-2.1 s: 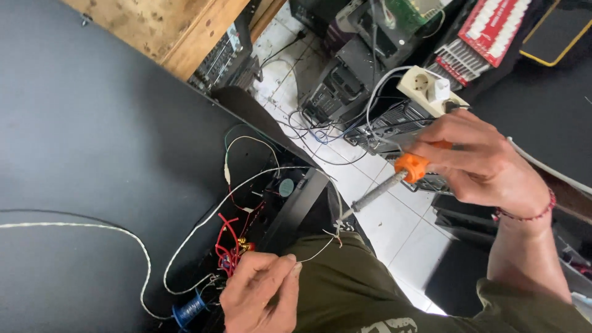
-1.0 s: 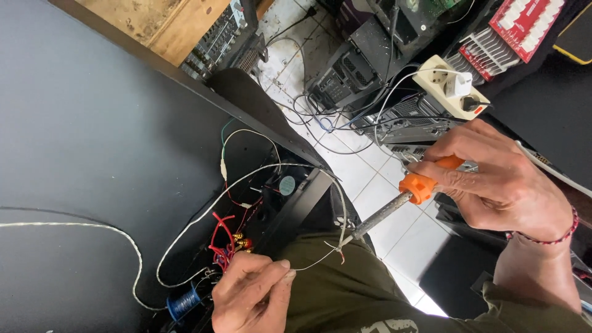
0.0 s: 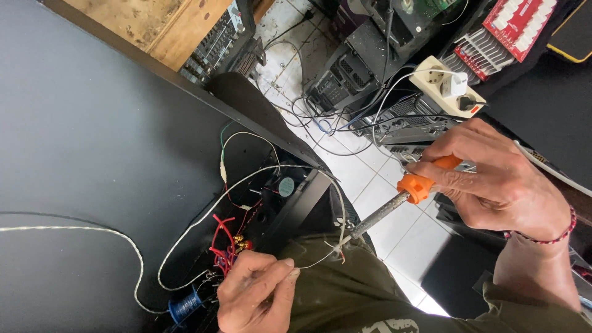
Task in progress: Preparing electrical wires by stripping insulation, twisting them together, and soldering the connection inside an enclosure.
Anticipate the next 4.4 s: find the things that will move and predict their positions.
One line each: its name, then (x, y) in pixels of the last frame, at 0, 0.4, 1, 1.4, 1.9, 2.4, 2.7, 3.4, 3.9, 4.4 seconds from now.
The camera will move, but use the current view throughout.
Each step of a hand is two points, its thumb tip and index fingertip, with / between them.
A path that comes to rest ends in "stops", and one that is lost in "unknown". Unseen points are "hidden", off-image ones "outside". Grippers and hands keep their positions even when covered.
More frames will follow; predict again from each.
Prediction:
orange-handled soldering iron: (416, 186) (417, 187) (421, 184) (420, 188) (419, 189) (421, 190) (422, 191) (426, 188) (423, 191) (437, 207)
strand of solder wire: (315, 263) (318, 261) (317, 263) (320, 261) (321, 260) (323, 261) (325, 261) (324, 260) (325, 258) (329, 274)
left hand: (296, 264)/(295, 263) (298, 265)/(295, 256) (298, 265)/(297, 259) (301, 265)/(299, 258) (301, 261)/(299, 256) (302, 261)/(302, 257) (305, 261)/(303, 256) (305, 260)/(301, 256) (307, 260)/(303, 259) (311, 269)/(311, 273)
right hand: (447, 165)/(412, 168) (453, 166)/(413, 169) (462, 165)/(418, 169) (463, 168)/(417, 170) (461, 168)/(416, 171) (461, 168)/(418, 174) (455, 168)/(420, 174) (464, 168)/(426, 172) (465, 167)/(421, 175) (475, 189)/(437, 187)

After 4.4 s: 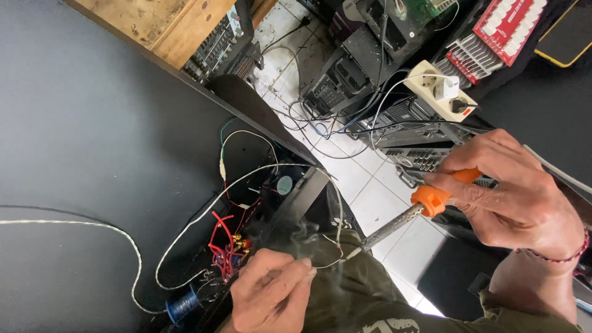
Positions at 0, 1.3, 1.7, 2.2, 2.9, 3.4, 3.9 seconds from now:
left hand: (309, 262)/(310, 264) (312, 263)/(311, 259) (314, 262)/(314, 260) (315, 261)/(316, 259) stops
right hand: (466, 181)/(430, 180) (475, 184)/(431, 188) (473, 182)/(434, 187) (476, 184)/(435, 187) (472, 185)/(435, 189) (475, 182)/(441, 187) (480, 186)/(436, 187)

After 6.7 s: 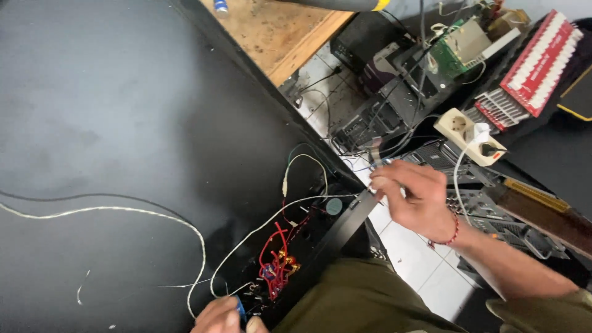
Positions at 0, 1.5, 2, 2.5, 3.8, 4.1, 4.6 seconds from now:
long white cable: (224, 261) hidden hidden (124, 207) (106, 206) (160, 217) (164, 213)
green-handled wire cutters: hidden outside outside outside (367, 141) (346, 172) (351, 158)
right hand: (377, 174)/(371, 178) (334, 13)/(328, 21) outside outside (372, 111)/(343, 121) (329, 198)/(334, 200) (351, 170)/(332, 193)

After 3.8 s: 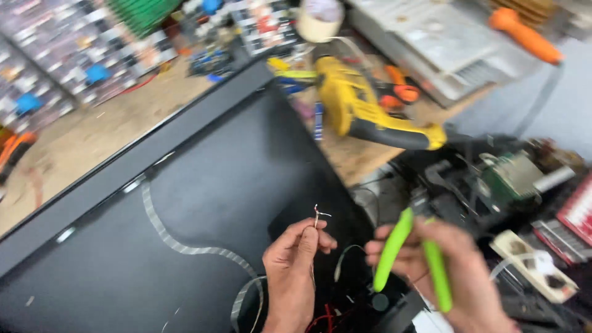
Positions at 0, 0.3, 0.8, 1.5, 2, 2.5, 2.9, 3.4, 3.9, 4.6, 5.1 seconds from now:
long white cable: (227, 253) (256, 270) (266, 265) (269, 266) (270, 268) (271, 266) (320, 275) (273, 269) (268, 270) stops
green-handled wire cutters: (413, 245) (395, 266) (400, 254) (400, 251) (397, 253) (414, 250) (480, 215) (435, 249) (430, 248) stops
left hand: (313, 230)/(322, 224) (360, 228)/(371, 227) (361, 228)/(372, 223) (362, 229)/(369, 222) (362, 230)/(371, 223) (381, 226)/(391, 224) (391, 221)/(402, 233) (377, 235)/(384, 252) (370, 237)/(382, 249) stops
right hand: (419, 223)/(395, 226) (380, 285)/(384, 288) (400, 264)/(383, 280) (401, 257)/(388, 282) (398, 256)/(388, 282) (412, 251)/(396, 274) (473, 217)/(448, 218) (427, 257)/(420, 264) (422, 257)/(408, 257) (421, 255)/(410, 260) (420, 258)/(416, 266)

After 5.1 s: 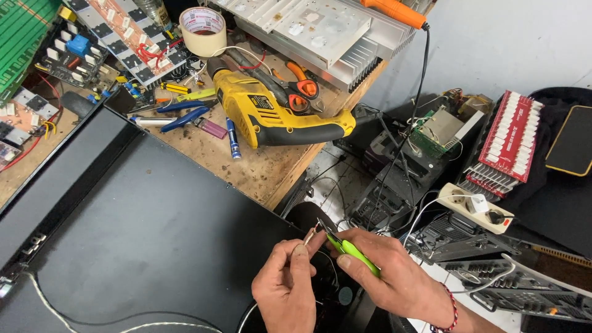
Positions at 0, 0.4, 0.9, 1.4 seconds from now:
right hand: (344, 258)/(348, 264) (343, 255)/(358, 268) stops

